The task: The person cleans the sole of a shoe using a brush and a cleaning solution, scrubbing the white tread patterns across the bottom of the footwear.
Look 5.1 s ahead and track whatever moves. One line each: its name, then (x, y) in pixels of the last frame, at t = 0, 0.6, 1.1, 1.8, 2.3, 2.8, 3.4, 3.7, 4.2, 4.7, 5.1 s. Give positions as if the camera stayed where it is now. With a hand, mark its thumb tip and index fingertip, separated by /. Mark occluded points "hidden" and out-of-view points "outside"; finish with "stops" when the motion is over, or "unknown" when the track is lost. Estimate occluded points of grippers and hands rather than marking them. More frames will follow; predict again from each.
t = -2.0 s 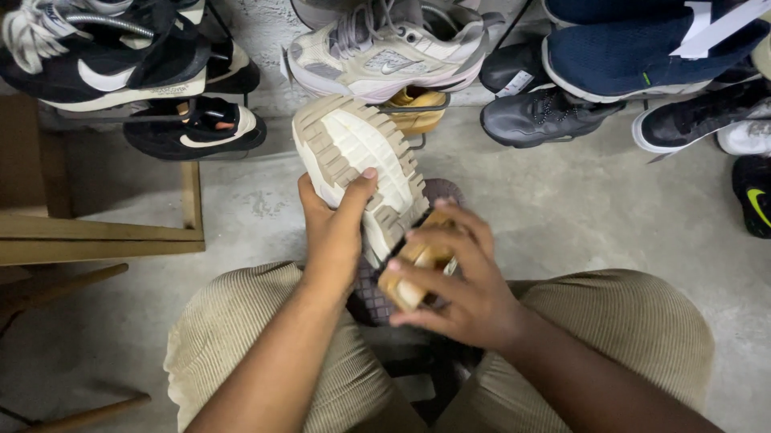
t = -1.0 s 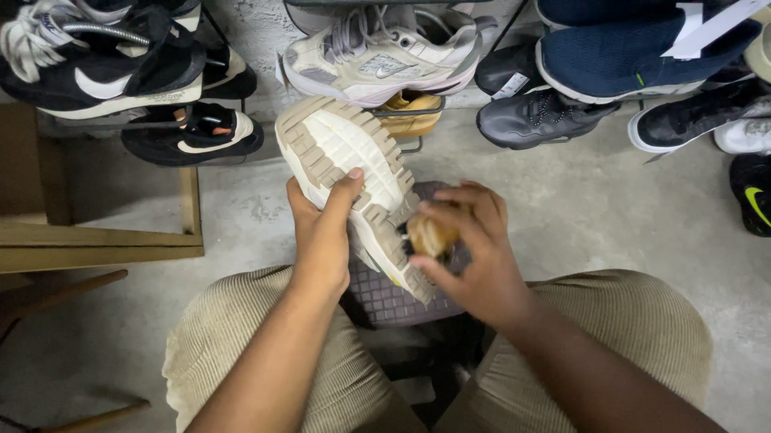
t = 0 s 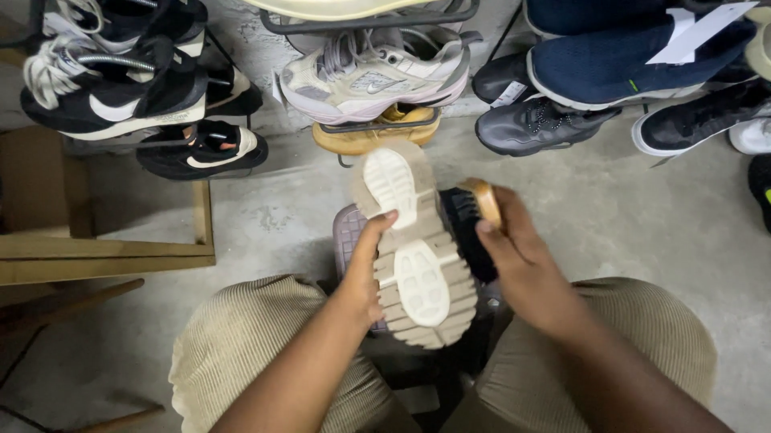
white sneaker with beige tread sole: (412, 244) (370, 217) (360, 209) (352, 204) (349, 203) (351, 204) (361, 212) (365, 213) (362, 231) (381, 240) (366, 226)
wooden brush with black bristles: (476, 220) (474, 240) (467, 245) (453, 247) (448, 255) (448, 263) (448, 245) (460, 228) (441, 253) (470, 249) (486, 252)
left hand: (405, 208)/(416, 219) (364, 206)/(341, 195) (364, 204)/(330, 192) (370, 202)/(324, 205) (370, 201)/(318, 207) (365, 199)/(322, 206) (364, 201)/(327, 206) (372, 196)/(327, 207) (368, 213)/(330, 225) (375, 213)/(355, 230) (356, 215)/(335, 208)
right hand: (482, 210)/(474, 188) (469, 254)/(460, 205) (463, 260)/(453, 215) (448, 266)/(440, 217) (444, 276)/(437, 234) (444, 280)/(432, 234) (444, 262)/(434, 219) (450, 248)/(443, 216) (433, 272)/(421, 240) (462, 268)/(457, 238) (478, 270)/(470, 219)

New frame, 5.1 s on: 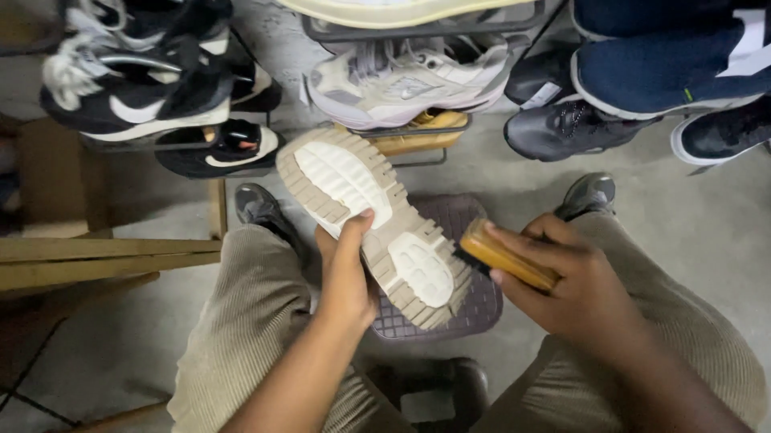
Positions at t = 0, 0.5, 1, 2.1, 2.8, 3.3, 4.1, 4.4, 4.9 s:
white sneaker with beige tread sole: (375, 224) (354, 198) (364, 195) (360, 194) (358, 189) (358, 186) (359, 190) (360, 191) (366, 193)
wooden brush with black bristles: (507, 257) (499, 252) (514, 243) (479, 269) (475, 279) (472, 281) (491, 261) (502, 253) (517, 240)
left hand: (363, 214)/(342, 201) (364, 209)/(315, 177) (365, 198)/(327, 172) (377, 189)/(327, 190) (373, 190)/(323, 190) (374, 190)/(322, 188) (370, 190)/(333, 175) (365, 189)/(330, 174) (366, 191)/(337, 170)
right hand: (497, 275)/(490, 220) (491, 277)/(482, 219) (503, 264)/(505, 208) (468, 294)/(461, 244) (470, 298)/(461, 246) (466, 302)/(458, 250) (484, 283)/(482, 234) (493, 275)/(513, 240) (507, 258)/(510, 207)

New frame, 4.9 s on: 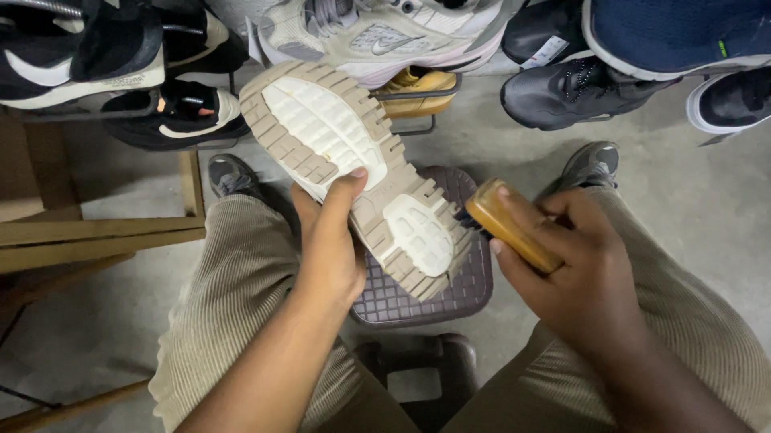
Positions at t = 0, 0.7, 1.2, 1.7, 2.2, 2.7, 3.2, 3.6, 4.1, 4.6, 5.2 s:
white sneaker with beige tread sole: (355, 178) (349, 175) (355, 175) (370, 169) (367, 174) (360, 171) (357, 167) (360, 177) (344, 176) (351, 177) (355, 186)
wooden brush with black bristles: (512, 229) (493, 249) (473, 266) (426, 297) (473, 218) (458, 238) (432, 276) (478, 218) (459, 231) (430, 287) (475, 227)
left hand: (354, 175)/(325, 153) (356, 176)/(319, 154) (369, 180)/(330, 158) (388, 186)/(344, 163) (385, 184)/(336, 161) (381, 181)/(331, 161) (376, 179)/(328, 164) (368, 177)/(326, 163) (360, 172)/(316, 163) (352, 172)/(328, 165) (358, 173)/(331, 169)
right hand: (501, 247)/(506, 194) (483, 270)/(482, 211) (462, 290)/(460, 237) (435, 303)/(406, 289) (497, 232)/(475, 187) (496, 248)/(441, 223) (472, 275)/(411, 273) (505, 244)/(476, 189) (500, 251)/(451, 210) (445, 290)/(412, 285) (488, 243)/(470, 203)

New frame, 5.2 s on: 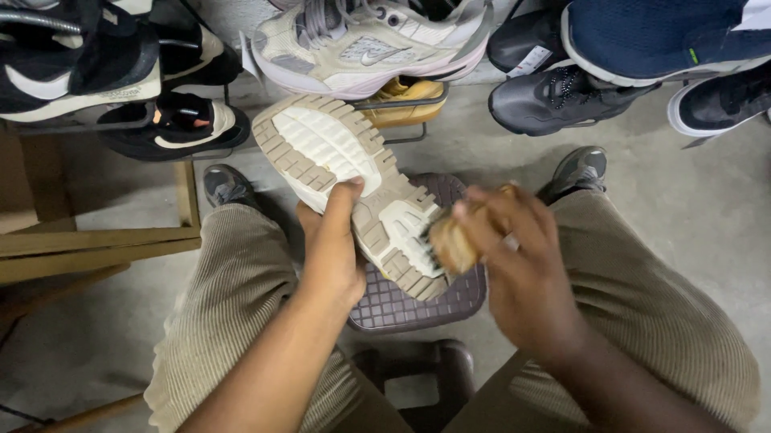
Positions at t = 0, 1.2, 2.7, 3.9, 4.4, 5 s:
white sneaker with beige tread sole: (351, 195) (349, 192) (338, 187) (328, 188) stops
wooden brush with black bristles: (467, 233) (453, 237) (488, 239) (482, 252) (478, 258) (461, 277)
left hand: (353, 182)/(327, 179) (356, 185)/(321, 181) (341, 183)/(305, 165) (331, 182)/(300, 168) (330, 182)/(296, 167) (326, 178)/(292, 171)
right hand: (481, 249)/(462, 210) (497, 258)/(440, 217) (478, 259)/(475, 203) (475, 267)/(467, 214) (474, 272)/(459, 221) (456, 291)/(446, 239)

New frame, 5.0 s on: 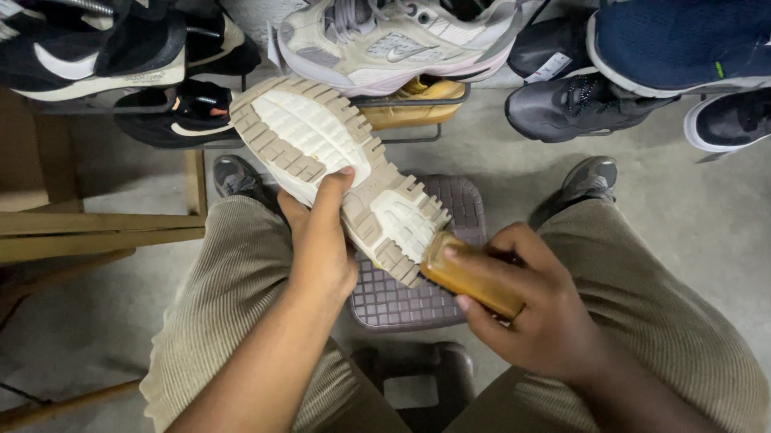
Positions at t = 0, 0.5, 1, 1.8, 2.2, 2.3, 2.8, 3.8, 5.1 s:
wooden brush with black bristles: (472, 278) (462, 289) (463, 274) (481, 255) (478, 268) (484, 255) (481, 262) (470, 273) (486, 258)
left hand: (342, 173)/(306, 164) (352, 175)/(311, 168) (363, 180)/(311, 167) (359, 178)/(318, 169) (343, 175)/(320, 174) (341, 175)/(319, 172) (332, 174)/(313, 185) (346, 176)/(319, 176) (337, 173)/(320, 172)
right hand: (465, 292)/(460, 239) (451, 305)/(445, 257) (452, 296)/(442, 246) (468, 279)/(466, 227) (468, 285)/(468, 234) (471, 278)/(473, 227) (471, 281)/(467, 233) (456, 295)/(453, 243) (474, 279)/(473, 229)

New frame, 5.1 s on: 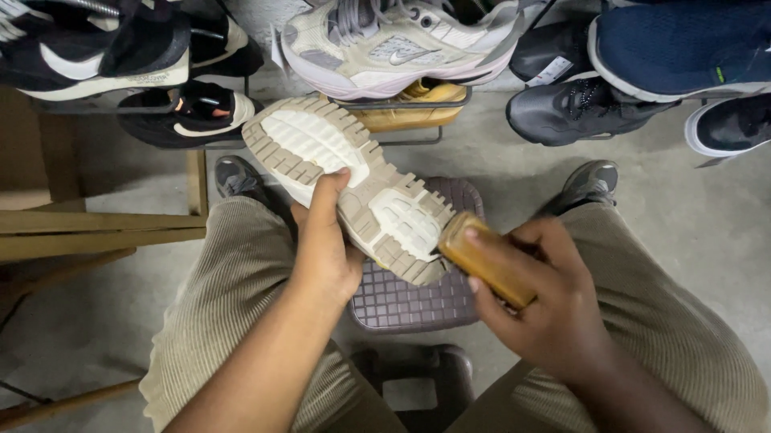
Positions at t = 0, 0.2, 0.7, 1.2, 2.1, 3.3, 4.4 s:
wooden brush with black bristles: (488, 261) (475, 275) (470, 269) (486, 254) (503, 259) (505, 274) (473, 291)
left hand: (341, 175)/(323, 175) (343, 176)/(323, 172) (358, 179)/(330, 161) (355, 178)/(325, 156) (336, 176)/(324, 162) (330, 170)/(369, 165) (341, 176)/(339, 180)
right hand: (475, 282)/(475, 232) (466, 289)/(468, 241) (457, 290)/(457, 242) (473, 276)/(478, 225) (490, 279)/(490, 227) (493, 288)/(503, 238) (464, 308)/(468, 269)

